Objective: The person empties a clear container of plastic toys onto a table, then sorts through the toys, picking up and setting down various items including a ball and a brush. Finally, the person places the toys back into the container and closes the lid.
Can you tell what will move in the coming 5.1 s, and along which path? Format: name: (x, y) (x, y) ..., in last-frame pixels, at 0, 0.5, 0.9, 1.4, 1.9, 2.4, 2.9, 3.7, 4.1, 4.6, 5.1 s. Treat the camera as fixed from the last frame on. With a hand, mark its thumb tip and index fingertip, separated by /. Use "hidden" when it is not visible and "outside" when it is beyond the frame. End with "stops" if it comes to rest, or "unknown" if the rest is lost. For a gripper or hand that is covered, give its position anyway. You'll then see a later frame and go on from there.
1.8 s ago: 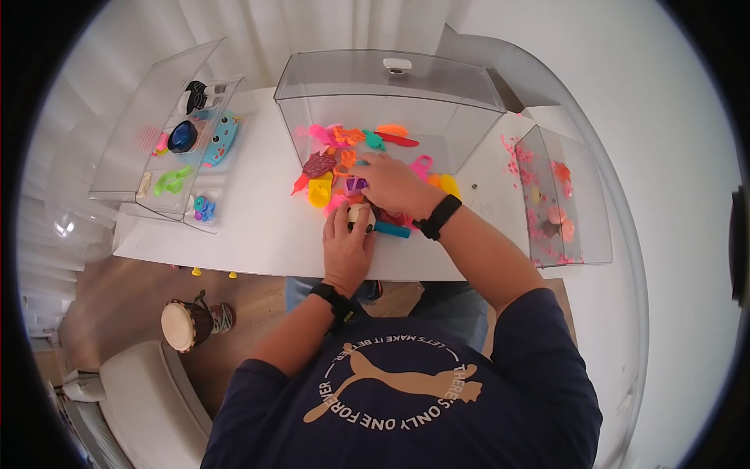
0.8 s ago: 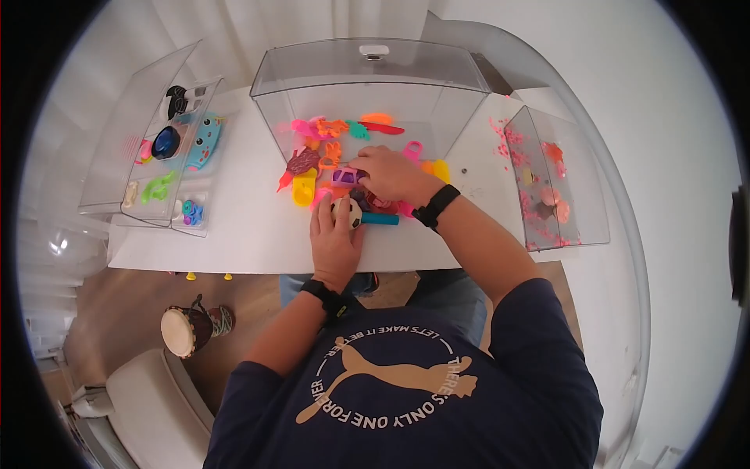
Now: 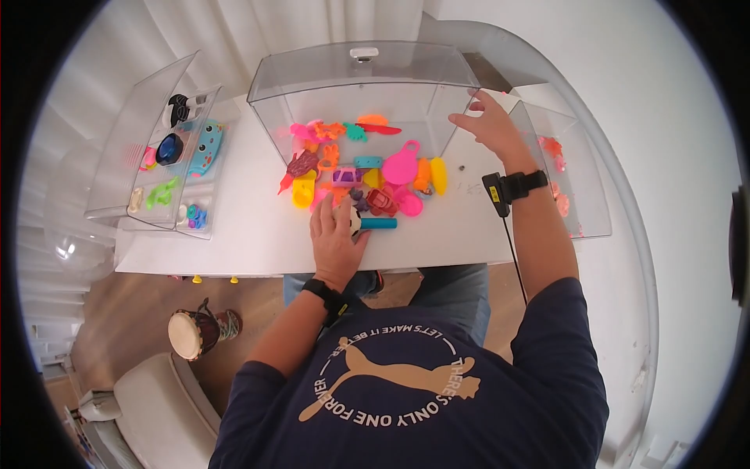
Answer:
large clear plastic container: (363, 103) (364, 104) (361, 100) (358, 93) (358, 99) (358, 117) (358, 105) (360, 75) (361, 71) (361, 65) (356, 75)
left hand: (365, 232)/(348, 197) (356, 226)/(332, 194) (281, 134)/(257, 123) (269, 114)/(272, 114) (269, 129)/(268, 123) (269, 144)/(268, 133) (274, 134)/(271, 117) (281, 101)/(282, 106) (283, 94)/(280, 104) (281, 98)/(281, 98) (273, 98)/(277, 105)
right hand: (451, 114)/(474, 94) (445, 109)/(460, 101) (452, 109)/(450, 100) (449, 112)/(449, 109) (449, 119)/(450, 110) (448, 134)/(453, 106) (444, 126)/(449, 107) (443, 85)/(442, 85) (440, 117)/(444, 120) (439, 99)/(443, 105) (433, 92)/(438, 98)

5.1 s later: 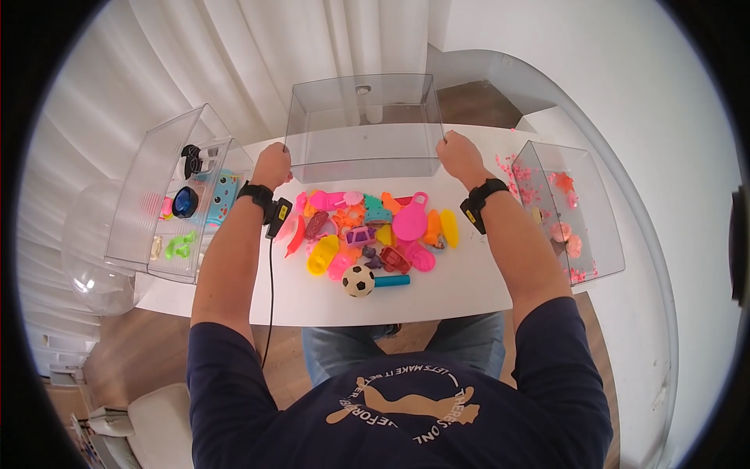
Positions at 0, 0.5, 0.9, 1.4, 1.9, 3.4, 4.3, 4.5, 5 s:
large clear plastic container: (363, 127) (362, 136) (362, 143) (363, 148) stops
soccer ball toy with blue handle: (364, 280) (364, 280) (364, 280) (364, 280) (370, 303) (467, 203) (457, 209) stops
left hand: (284, 152)/(288, 158) (282, 160)/(285, 169) (282, 167)/(285, 176) (281, 173)/(285, 181) (370, 315)/(374, 288) (312, 290)/(303, 273) (282, 224)/(280, 204) (282, 220)/(283, 201) (277, 177)/(279, 173)
right hand: (441, 141)/(446, 146) (441, 145)/(447, 152) (442, 151)/(447, 156) (442, 156)/(449, 163) (455, 160)/(464, 156) (476, 233)/(480, 213) (495, 267)/(502, 249) (494, 267)/(500, 251) (449, 191)/(447, 170)

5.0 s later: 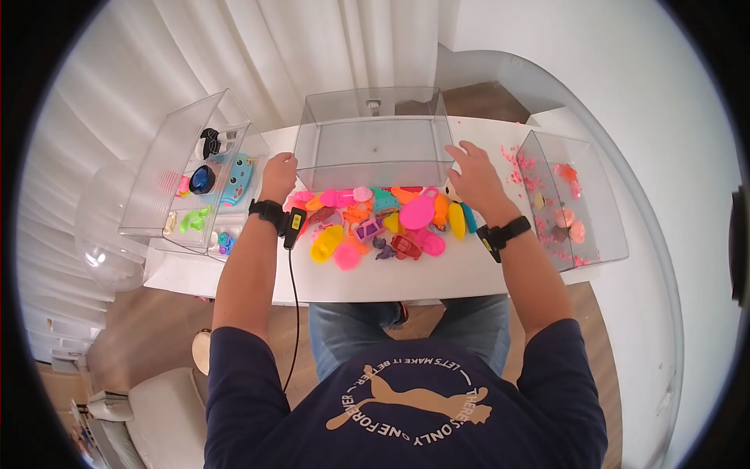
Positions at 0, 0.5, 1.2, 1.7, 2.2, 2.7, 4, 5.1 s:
light pink toy fish: hidden hidden (282, 217) (258, 211) (323, 147) (349, 162) stops
red-orange toy sausage: (301, 218) (301, 218) (301, 218) (301, 218) (301, 218) (301, 218) (363, 162) (426, 155)
small hot pink toy: (301, 197) (301, 197) (301, 197) (301, 197) (301, 197) (301, 197) hidden (275, 169)
left hand: (292, 158)/(294, 155) (293, 163)/(297, 160) (286, 211)/(275, 204) (264, 210)/(261, 212) (325, 152)/(320, 144) (292, 199)/(283, 192) (323, 163)/(320, 150) (279, 176)/(273, 170)
right hand: (453, 172)/(451, 152) (448, 176)/(447, 161) (494, 237)/(496, 225) (487, 240)/(490, 231) stops

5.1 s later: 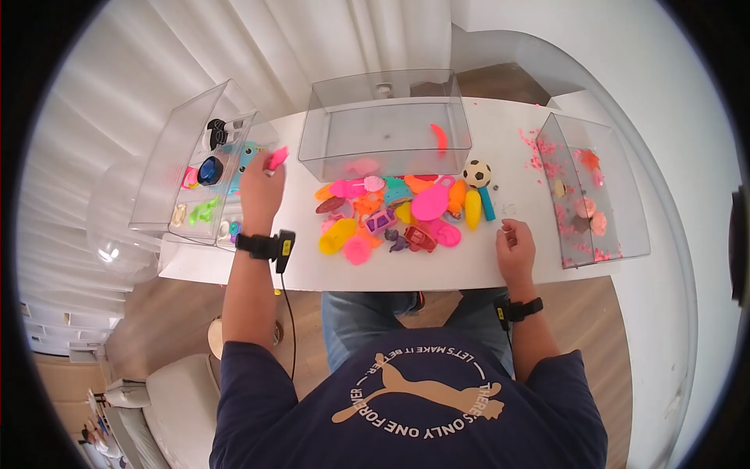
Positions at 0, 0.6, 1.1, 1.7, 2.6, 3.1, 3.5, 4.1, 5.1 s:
small hot pink toy: (277, 158) (396, 161) stops
orange oblong toy food: (325, 191) (325, 191) (323, 192) (312, 200) (382, 132) stops
dark red toy steak: (330, 204) (330, 204) (330, 204) (330, 204) (331, 205) (327, 204) (331, 167) (423, 125) (423, 125)
left hand: (284, 165)/(278, 158) (327, 156)/(324, 145) (322, 197)/(322, 185) (304, 206)/(304, 199) (321, 200)/(318, 186) (316, 209)/(319, 203) (334, 171)/(329, 173) (345, 178)/(346, 167) (323, 195)/(328, 189)

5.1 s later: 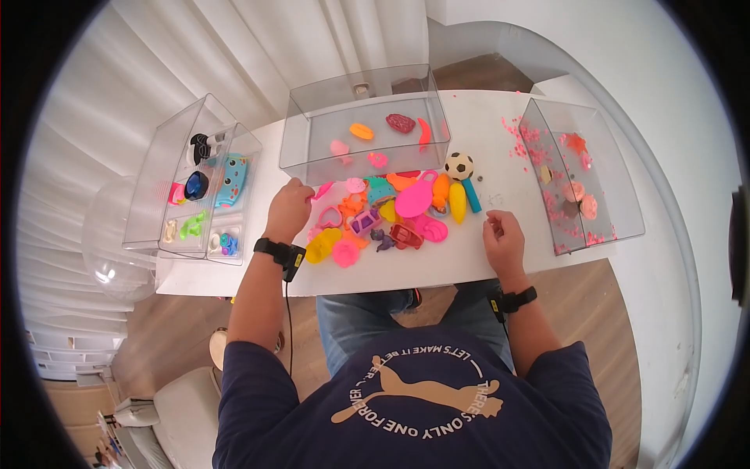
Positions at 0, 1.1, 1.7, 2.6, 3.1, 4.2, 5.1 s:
hot pink flat oval toy: (322, 190) (391, 138) stops
pink ring-shaped toy: (330, 217) (330, 217) (330, 217) (343, 130) (369, 154) stops
yellow plastic toy mold: (322, 245) (322, 245) (322, 245) (322, 245) (319, 246) (329, 153) (337, 167)
left hand: (307, 200)/(312, 195) (311, 226)/(309, 212) (322, 224)/(322, 221) (337, 151)/(335, 143) (315, 259)/(308, 233) (318, 150)/(304, 133) (322, 243)/(316, 219)

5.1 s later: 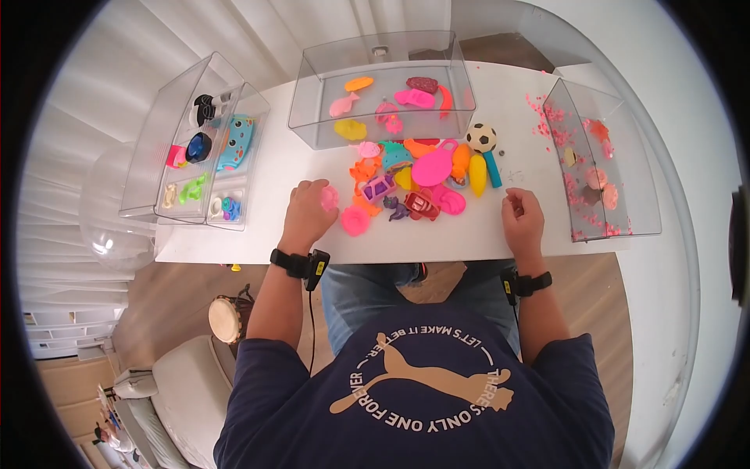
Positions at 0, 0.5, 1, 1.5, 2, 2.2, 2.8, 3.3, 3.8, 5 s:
light pink flat toy: (328, 198) (315, 192) (327, 146) (357, 108) stops
light pink toy shell: (368, 149) (368, 149) (368, 149) (368, 149) (367, 149) (367, 148) (351, 144) (359, 97) stops
orange animal-shaped toy: (364, 169) (364, 169) (364, 169) (364, 169) (364, 169) (364, 169) (364, 169) (364, 169) (363, 171) (334, 173)
left hand: (330, 209)/(325, 183) (315, 194)/(314, 185) (328, 142)/(330, 140) (349, 171)/(348, 150) (367, 161)/(372, 146) (360, 160)/(366, 150) (353, 139)/(352, 132) (337, 136)/(336, 121) (356, 183)/(360, 163) (327, 175)/(327, 158)

